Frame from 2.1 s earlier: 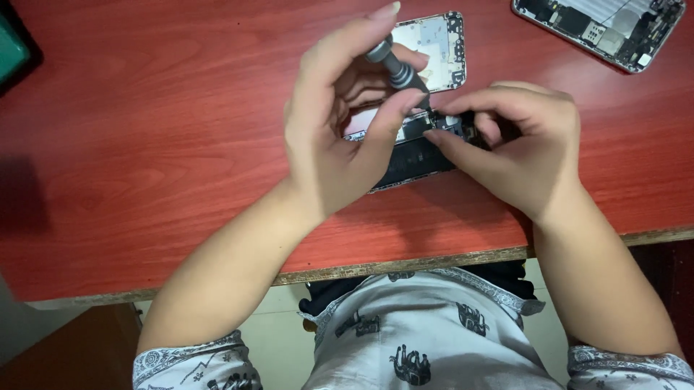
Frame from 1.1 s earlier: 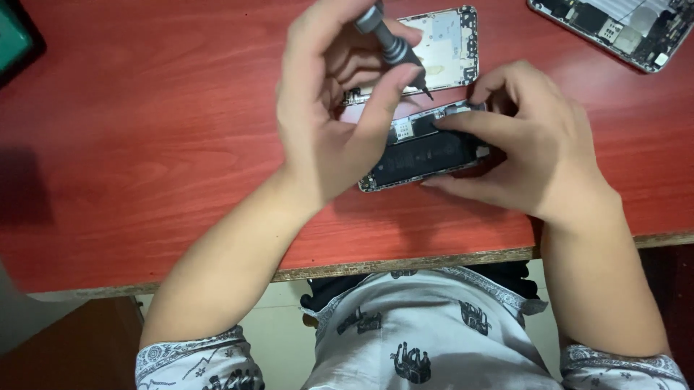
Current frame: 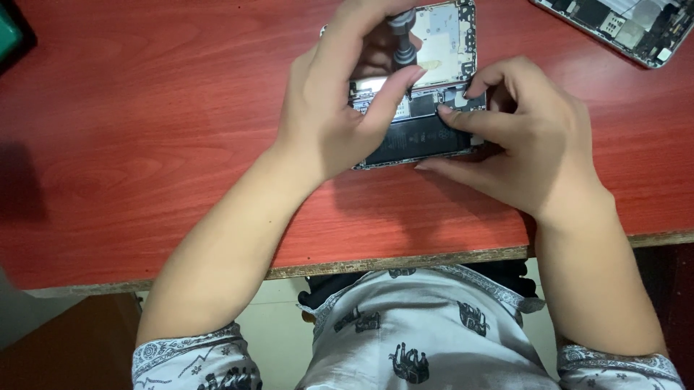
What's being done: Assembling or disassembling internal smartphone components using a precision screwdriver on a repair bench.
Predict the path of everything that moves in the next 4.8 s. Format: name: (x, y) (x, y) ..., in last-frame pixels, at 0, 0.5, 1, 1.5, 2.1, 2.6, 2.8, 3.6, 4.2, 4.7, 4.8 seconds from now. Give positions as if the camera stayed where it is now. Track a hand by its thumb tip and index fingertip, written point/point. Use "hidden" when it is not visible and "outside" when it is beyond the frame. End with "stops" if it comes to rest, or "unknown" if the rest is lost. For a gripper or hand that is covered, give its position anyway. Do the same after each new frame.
grey precision screwdriver: (404, 51) (406, 53) (424, 75) (428, 77) (422, 75) (412, 60) (411, 60) (415, 86) (408, 70) (418, 70) (416, 64)
left hand: (418, 72)/(408, 4) (420, 75)/(411, 7) (434, 93)/(424, 20) (438, 96)/(429, 22) (432, 90)/(429, 22) (419, 77)/(424, 14) (417, 77)/(426, 14) (443, 88)/(430, 68) (432, 73)/(422, 57) (427, 70)/(426, 56) (417, 70)/(427, 48)
right hand: (420, 162)/(448, 115) (419, 162)/(448, 116) (425, 136)/(440, 113) (432, 125)/(442, 123) (426, 150)/(443, 94) (420, 158)/(460, 130) stops

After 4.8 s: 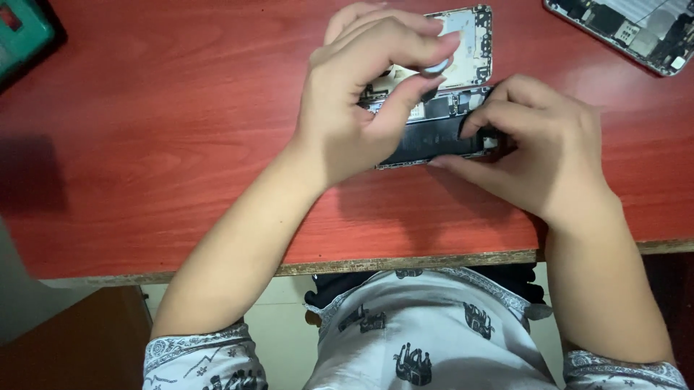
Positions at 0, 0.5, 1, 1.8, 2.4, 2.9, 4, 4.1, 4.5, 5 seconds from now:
grey precision screwdriver: (436, 68) (440, 81) (433, 80) (383, 9) (398, 6) (396, 8) outside outside (397, 17) (408, 25)
left hand: (436, 74)/(447, 53) (457, 72)/(450, 64) (449, 72)/(442, 70) (394, 24)/outside (414, 31)/outside (420, 39)/outside (393, 18)/outside (390, 18)/outside (424, 50)/outside (429, 57)/outside
right hand: (432, 160)/(470, 137) (429, 162)/(470, 137) (429, 160)/(470, 136) (430, 162)/(465, 126) (452, 127)/(471, 114) (418, 72)/(437, 61) (434, 58)/(439, 56) (434, 61)/(443, 57) (429, 67)/(446, 64) (431, 70)/(441, 67)

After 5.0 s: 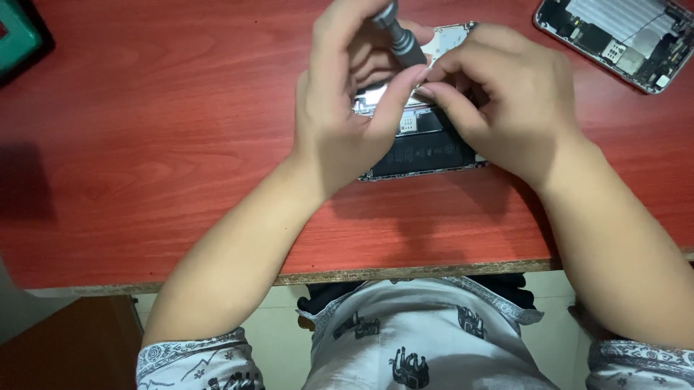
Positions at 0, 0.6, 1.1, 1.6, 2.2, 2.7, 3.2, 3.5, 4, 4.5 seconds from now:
grey precision screwdriver: (402, 42) (359, 13) (434, 69) (503, 122) hidden hidden hidden hidden (343, 14) (407, 7)
left hand: (423, 73)/(388, 3) (377, 31)/outside (479, 129)/(502, 81) (505, 136)/(534, 86) (512, 137)/(551, 106) (504, 143)/(551, 160) (546, 174)/(536, 172) (507, 149)/(558, 156) outside (423, 28)/outside
right hand: (425, 82)/(435, 80) outside/(552, 13) (498, 103)/(513, 104) (526, 106)/(510, 97) (531, 108)/(512, 97) (505, 104)/(513, 99) (507, 109)/(512, 96) (520, 108)/(511, 93) (481, 98)/(511, 93) (478, 66)/(487, 61)

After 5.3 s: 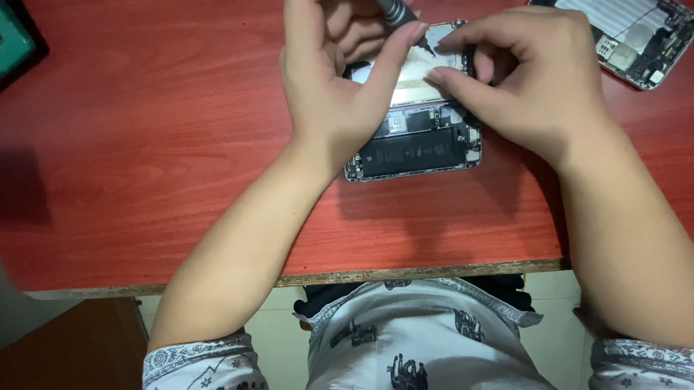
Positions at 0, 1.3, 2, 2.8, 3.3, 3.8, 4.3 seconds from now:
grey precision screwdriver: (399, 14) (427, 38) (476, 114) (478, 113) (482, 116) stops
left hand: (420, 35)/outside (434, 66)/outside (486, 139)/(495, 79) (488, 137)/(501, 79) (487, 138)/(505, 83) stops
right hand: (432, 70)/(447, 50) (436, 80)/(445, 72) (496, 108)/(513, 107) (501, 109)/(520, 108) (499, 108)/(509, 105) (496, 108)/(511, 106) (502, 112)/(506, 105)

